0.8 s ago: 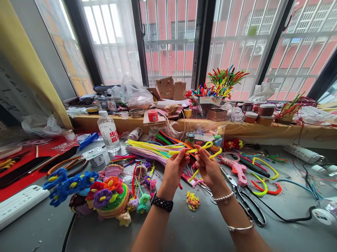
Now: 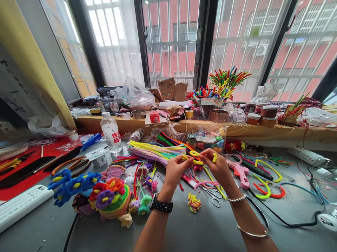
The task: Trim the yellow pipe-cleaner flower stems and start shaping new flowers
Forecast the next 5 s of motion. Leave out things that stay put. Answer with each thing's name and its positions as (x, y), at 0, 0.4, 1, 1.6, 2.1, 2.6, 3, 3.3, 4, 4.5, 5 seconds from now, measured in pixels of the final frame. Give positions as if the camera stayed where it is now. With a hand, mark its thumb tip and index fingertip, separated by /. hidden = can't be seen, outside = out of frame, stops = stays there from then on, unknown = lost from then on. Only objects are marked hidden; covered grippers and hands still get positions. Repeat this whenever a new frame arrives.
yellow pipe cleaner: (198, 157) (198, 159) (198, 157) (198, 158) (198, 160) (202, 153) (208, 156) (207, 157) (199, 158) stops
left hand: (194, 159)/(194, 159) (193, 162)/(190, 159) (192, 158)/(192, 158) (191, 158)/(189, 160) (191, 159)/(188, 160) (193, 161)/(191, 159) (200, 166)/(197, 163) (199, 165)/(195, 163) (197, 163)/(198, 160) (197, 163)/(196, 164) (201, 169)/(201, 169)
right hand: (200, 156)/(201, 158) (202, 157)/(200, 159) (201, 156)/(199, 155) (203, 155)/(202, 157) (203, 157)/(201, 158) (207, 156)/(201, 149) (210, 156)/(206, 151) (209, 155)/(207, 154) (200, 157)/(196, 162) (199, 156)/(196, 160) (201, 153)/(197, 157)

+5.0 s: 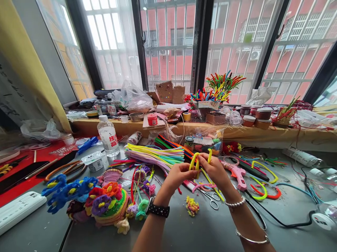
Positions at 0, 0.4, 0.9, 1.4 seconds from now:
left hand: (199, 172)/(199, 172) (200, 174)/(198, 173) (200, 175)/(200, 174) (193, 162)/(195, 168)
right hand: (199, 156)/(194, 160) (198, 155)/(195, 160) (198, 157)/(193, 162) (204, 151)/(197, 152)

